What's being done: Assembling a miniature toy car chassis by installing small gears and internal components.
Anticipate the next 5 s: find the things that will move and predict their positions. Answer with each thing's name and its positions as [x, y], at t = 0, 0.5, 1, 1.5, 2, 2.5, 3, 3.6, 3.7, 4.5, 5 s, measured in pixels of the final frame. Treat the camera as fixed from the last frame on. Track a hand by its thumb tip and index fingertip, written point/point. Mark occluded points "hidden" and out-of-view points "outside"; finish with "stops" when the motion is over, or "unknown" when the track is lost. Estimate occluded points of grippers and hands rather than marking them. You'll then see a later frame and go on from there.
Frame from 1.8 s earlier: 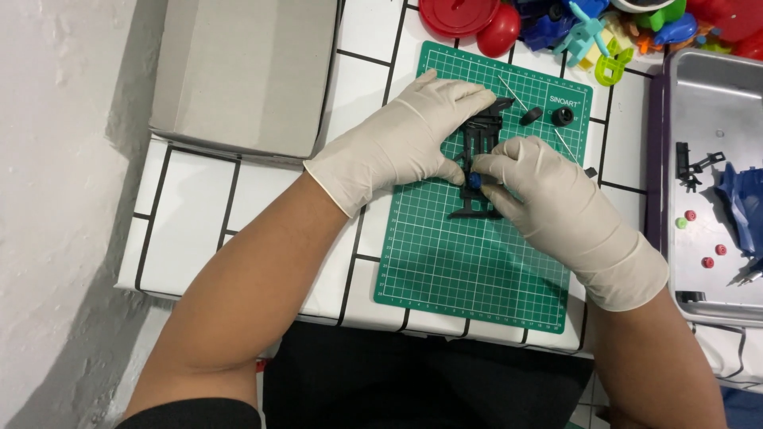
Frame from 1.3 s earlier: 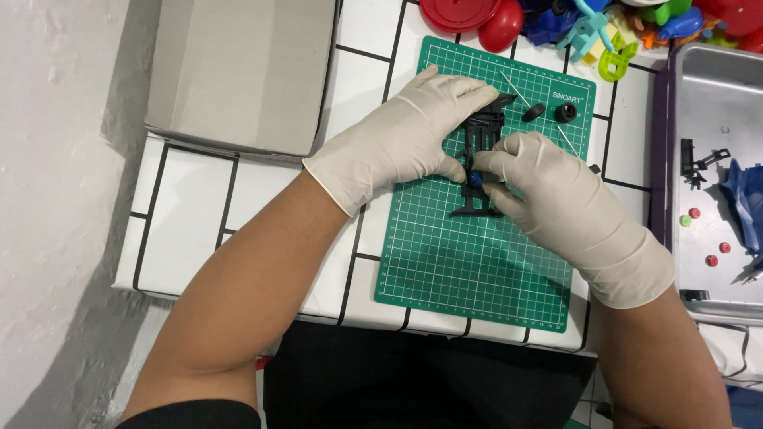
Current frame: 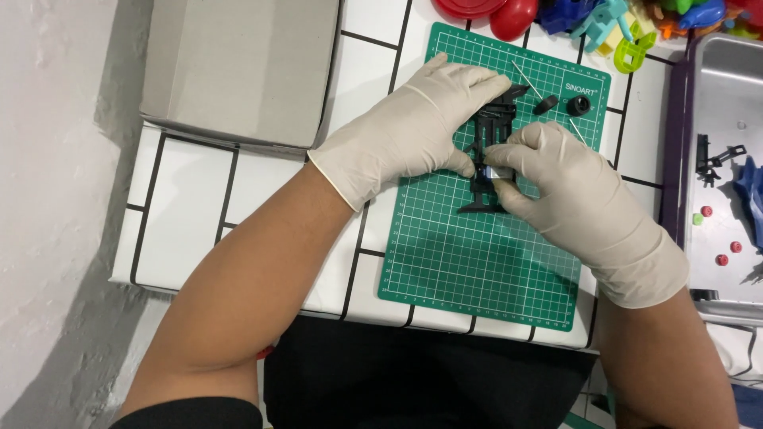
black toy car chassis: [492, 142] [492, 141] [492, 141] [492, 142] [497, 147] [520, 127] [554, 90] [581, 90] [581, 88] [575, 89] [579, 95]
small silver and blue motor: [496, 173] [490, 172] [488, 172] [489, 174] [499, 172] [516, 158] [536, 132] [550, 124] [550, 122] [551, 127] [557, 129]
left hand: [471, 179]/[511, 79] [473, 180]/[510, 78] [472, 179]/[510, 78] [472, 179]/[511, 77] [474, 179]/[517, 80] [494, 160]/[575, 40] [509, 128]/outside [555, 130]/[556, 83] [562, 129]/[560, 85] [562, 133]/[547, 107] [561, 134]/[555, 107]
right hand: [499, 179]/[491, 152] [496, 179]/[486, 152] [494, 179]/[483, 157] [492, 181]/[482, 159] [520, 169]/[508, 144] [544, 142]/[561, 81] [531, 139]/[530, 97] [532, 134]/[558, 85] [530, 138]/[558, 84] [549, 134]/[588, 68] [556, 136]/[596, 63]

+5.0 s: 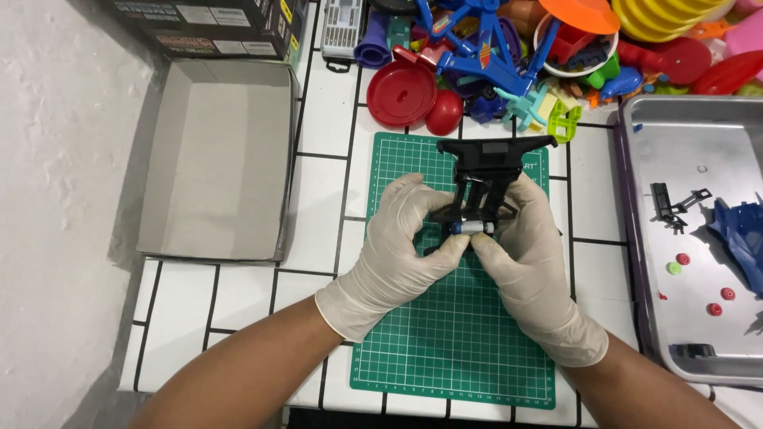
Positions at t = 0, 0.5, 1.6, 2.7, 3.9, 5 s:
black toy car chassis: [482, 197] [482, 196] [473, 185] [495, 212] [489, 214] [453, 237]
small silver and blue motor: [470, 226] [471, 228] [465, 225] [478, 246] [478, 252] [447, 267]
left hand: [472, 231]/[459, 211] [470, 229]/[460, 212] [459, 226]/[454, 207] [473, 250]/[473, 232] [475, 258]/[474, 233] [453, 216]/[454, 220]
right hand: [471, 232]/[495, 165] [474, 237]/[497, 171] [485, 234]/[489, 177] [520, 218]/[573, 150] [515, 201]/[526, 147] [479, 211]/[477, 178]

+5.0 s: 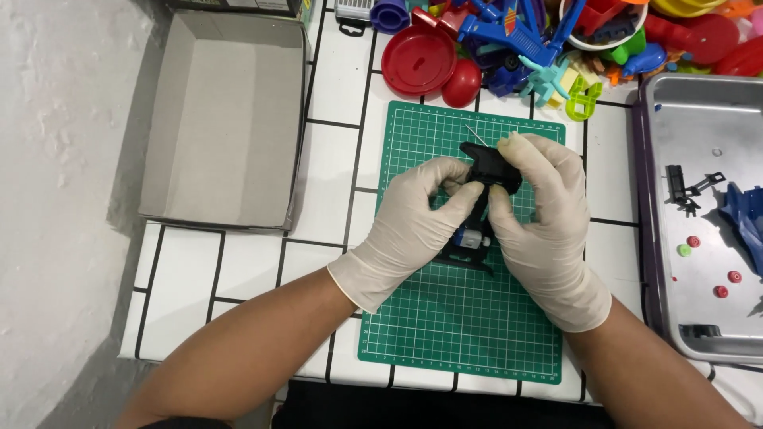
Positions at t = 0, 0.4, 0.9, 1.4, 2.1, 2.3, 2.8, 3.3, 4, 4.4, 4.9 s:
small silver and blue motor: [469, 238] [452, 241] [452, 242] [452, 244] [457, 243] stops
left hand: [477, 187]/[477, 191] [465, 182]/[457, 193] [467, 182]/[465, 191] [464, 180]/[466, 187] [470, 176]/[470, 182] [472, 178]/[472, 180] [466, 175]/[464, 181] [467, 178]/[463, 183] [470, 176]/[467, 177] [466, 174]/[466, 175] [459, 168]/[468, 168]
right hand: [503, 182]/[509, 145] [499, 189]/[503, 151] [497, 187]/[491, 152] [490, 183]/[489, 148] [522, 173]/[521, 138] [520, 169]/[512, 146] [486, 196]/[501, 138] [493, 193]/[499, 143] [509, 193]/[504, 149] [508, 191]/[500, 148] [491, 196]/[500, 146]

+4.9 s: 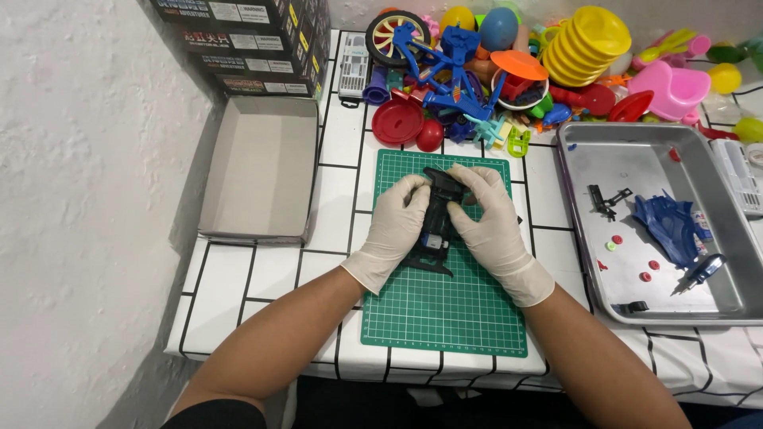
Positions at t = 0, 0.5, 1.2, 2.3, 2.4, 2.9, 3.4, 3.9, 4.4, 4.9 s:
left hand: [427, 188]/[434, 189] [431, 189]/[438, 190] [436, 194]/[436, 193] [438, 196]/[437, 197] [440, 196]/[438, 198] [442, 186]/[446, 185] [441, 197]/[440, 175] [432, 200]/[436, 175] [430, 201]/[432, 177] [424, 201]/[420, 186]
right hand: [452, 206]/[451, 169] [450, 203]/[452, 172] [461, 200]/[452, 171] [468, 188]/[466, 175] [469, 188]/[467, 176] [479, 185]/[478, 174] [481, 188]/[481, 177] [470, 191]/[468, 176] [501, 176]/[496, 165] [497, 183]/[490, 173]

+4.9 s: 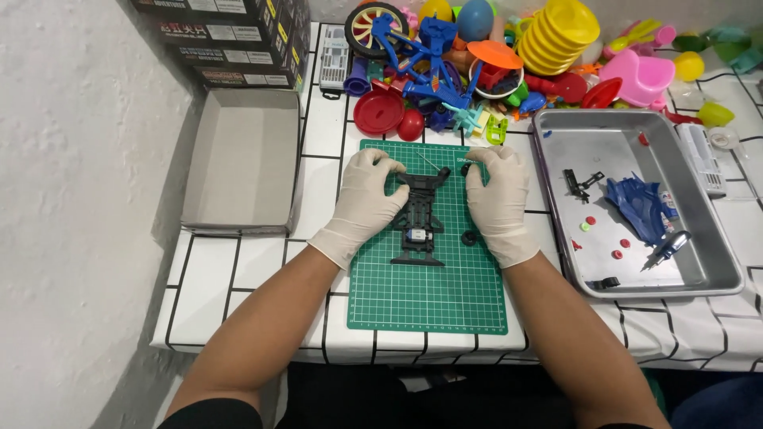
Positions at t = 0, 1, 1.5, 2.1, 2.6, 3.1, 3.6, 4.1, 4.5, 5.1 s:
small light green gear: [585, 226] [585, 226] [585, 226] [585, 226] [585, 226] [585, 226] [585, 226] [586, 230] [529, 252] [434, 288]
left hand: [405, 187]/[402, 173] [409, 176]/[396, 156] [413, 177]/[397, 151] [433, 195]/[391, 124] [401, 166]/[374, 192] [400, 176]/[390, 174] [416, 178]/[420, 151] [407, 176]/[417, 150] [398, 184]/[418, 163] [403, 184]/[414, 160]
right hand: [476, 168]/[469, 159] [482, 169]/[467, 155] [500, 171]/[487, 153] [503, 162]/[524, 127] [490, 161]/[488, 183] [491, 165]/[481, 189] [593, 176]/[581, 169] [598, 236]/[586, 237] [595, 232]/[591, 236] [439, 302]/[434, 294]

